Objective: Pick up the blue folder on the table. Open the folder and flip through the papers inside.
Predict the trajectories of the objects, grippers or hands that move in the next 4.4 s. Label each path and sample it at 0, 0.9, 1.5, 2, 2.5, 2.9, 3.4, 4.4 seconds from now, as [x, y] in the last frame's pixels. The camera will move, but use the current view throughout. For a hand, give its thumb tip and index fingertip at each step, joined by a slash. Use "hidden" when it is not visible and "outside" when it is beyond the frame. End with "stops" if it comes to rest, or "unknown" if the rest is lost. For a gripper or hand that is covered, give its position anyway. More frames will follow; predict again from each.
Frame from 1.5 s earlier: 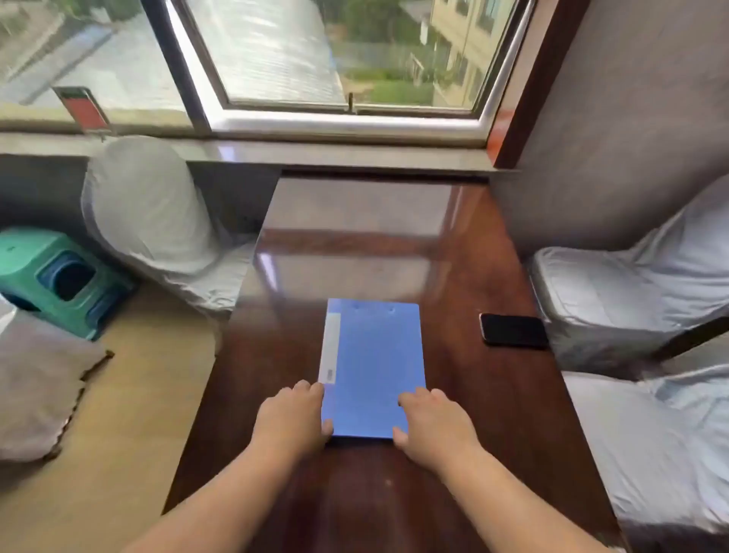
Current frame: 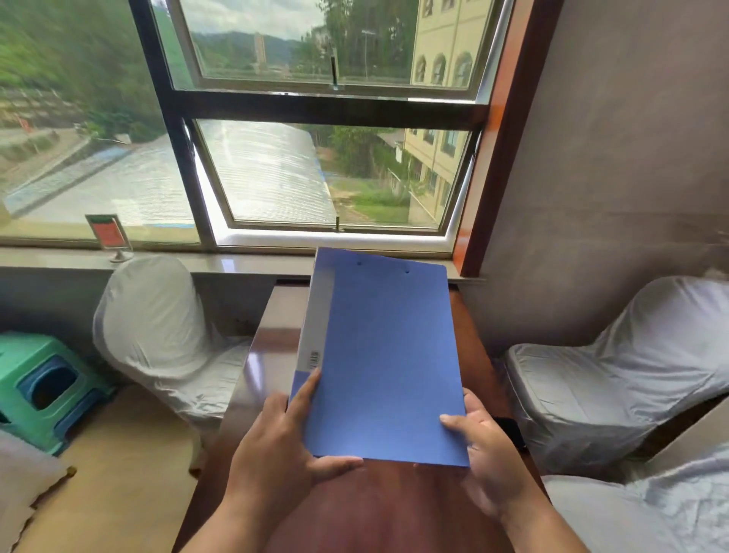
blue folder: [382, 359] [307, 308] [322, 307] [310, 300] [318, 296] [293, 299] [316, 300] [308, 293]
clipped drink menu papers: hidden [395, 314] [392, 311] [368, 294] [338, 290] [317, 292] [339, 291] [322, 286]
left hand: [362, 464]/[319, 368] [239, 359]/[238, 384] [324, 358]/[291, 305] [372, 375]/[369, 367] [244, 340]/[220, 361] [402, 392]/[368, 344] [276, 324]/[279, 343] [346, 342]/[343, 360]
right hand: [439, 417]/[424, 390] [452, 372]/[441, 357] [444, 373]/[434, 366] [437, 359]/[416, 348] [456, 352]/[434, 339] [437, 356]/[413, 343] [455, 357]/[434, 348] [458, 354]/[432, 342]

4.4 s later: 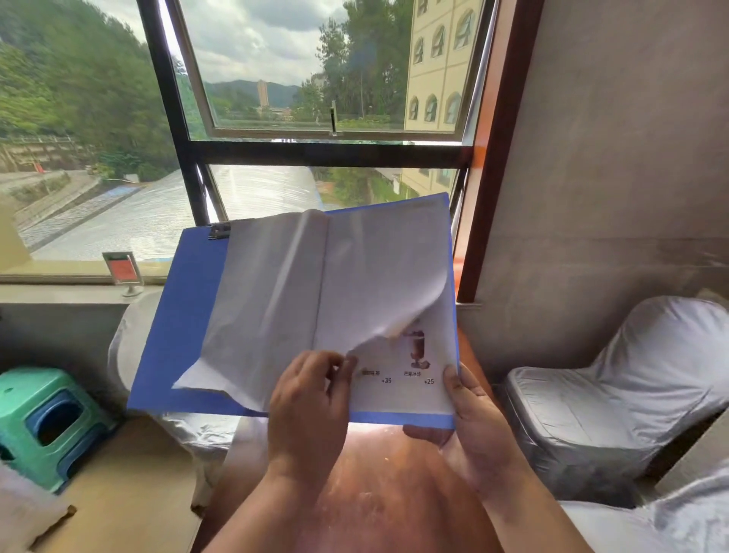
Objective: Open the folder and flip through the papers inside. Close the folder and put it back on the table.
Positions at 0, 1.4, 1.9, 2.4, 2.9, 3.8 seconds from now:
blue folder: [313, 317] [325, 315] [313, 312] [377, 312] [376, 319] [382, 541]
left hand: [346, 358]/[343, 373] [250, 378]/[252, 375] [236, 372]/[239, 361] [338, 408]/[288, 333] [310, 374]/[295, 356] outside
right hand: [443, 366]/[421, 358] [465, 366]/[442, 353] [464, 363]/[442, 350] [446, 371]/[426, 365] [444, 369]/[427, 352] outside

